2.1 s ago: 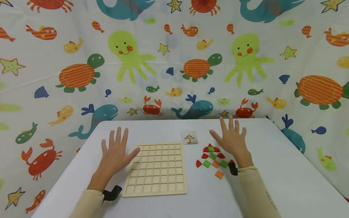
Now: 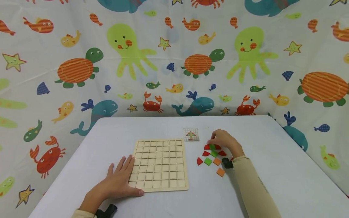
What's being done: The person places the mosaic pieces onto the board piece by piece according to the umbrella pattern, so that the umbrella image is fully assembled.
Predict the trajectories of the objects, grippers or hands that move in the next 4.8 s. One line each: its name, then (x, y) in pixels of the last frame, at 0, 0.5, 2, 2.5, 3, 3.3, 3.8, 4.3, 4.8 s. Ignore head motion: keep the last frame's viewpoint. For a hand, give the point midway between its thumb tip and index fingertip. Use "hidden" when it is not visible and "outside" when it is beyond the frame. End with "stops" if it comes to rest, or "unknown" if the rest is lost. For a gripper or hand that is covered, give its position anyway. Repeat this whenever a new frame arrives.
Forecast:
red triangle mosaic piece: (210, 143) (209, 143) (183, 136) (163, 141) (161, 146) (162, 148) stops
right hand: (207, 144) (207, 144) (181, 136) (160, 141) (157, 146) (158, 148) (158, 149) (157, 145) (174, 138)

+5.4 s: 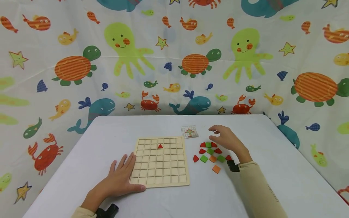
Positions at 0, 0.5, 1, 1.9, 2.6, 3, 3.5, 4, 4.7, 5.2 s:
red quarter-circle mosaic piece: (214, 145) (214, 145) (214, 146) (213, 145) (215, 142) (209, 136) (188, 140) (172, 143) (166, 150) (167, 151)
right hand: (206, 135) (211, 143) (210, 147) (211, 147) (211, 144) (205, 139) (183, 143) (168, 146) (162, 153) (164, 154)

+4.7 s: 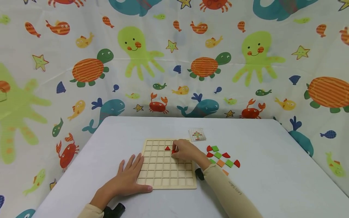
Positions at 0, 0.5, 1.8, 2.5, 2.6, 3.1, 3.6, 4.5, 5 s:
green square mosaic piece: (215, 148) (215, 148) (215, 148) (215, 146) (215, 146) (215, 145) (215, 141) (185, 136) (172, 146)
right hand: (170, 154) (171, 155) (210, 144) (212, 148) (212, 147) (213, 147) (214, 140) (184, 135) (169, 145)

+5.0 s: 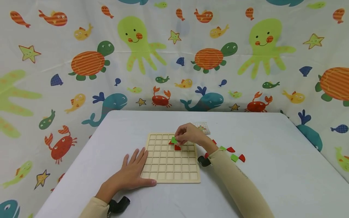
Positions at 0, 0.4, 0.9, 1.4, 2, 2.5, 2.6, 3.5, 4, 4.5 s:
green square mosaic piece: (174, 140) (171, 146) stops
red quarter-circle mosaic piece: (214, 142) (214, 142) (214, 142) (214, 142) (214, 142) (214, 142) (214, 142) (212, 140) (206, 136) (187, 135)
right hand: (172, 139) (168, 144) (167, 145) (166, 145) (185, 131) (203, 134) (205, 137) (210, 142) (203, 136) (184, 134)

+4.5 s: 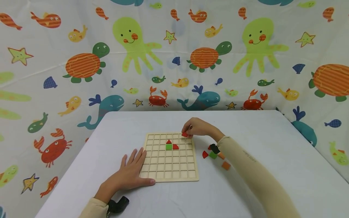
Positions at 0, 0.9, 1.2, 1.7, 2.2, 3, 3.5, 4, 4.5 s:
red quarter-circle mosaic piece: (185, 134) (164, 144) (162, 146) stops
right hand: (181, 134) (161, 142) (159, 145) (158, 146) (153, 145) (176, 134) (205, 138) (222, 144) (224, 148)

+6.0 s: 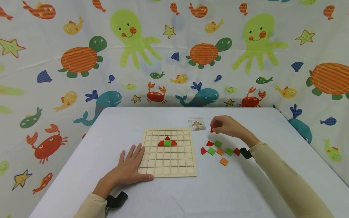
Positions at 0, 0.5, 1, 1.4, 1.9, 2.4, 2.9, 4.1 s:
red quarter-circle mosaic piece: (212, 130) (191, 137) (180, 148) stops
right hand: (209, 129) (187, 136) (176, 147) (176, 148) (177, 146) (176, 148) (176, 151) (206, 139)

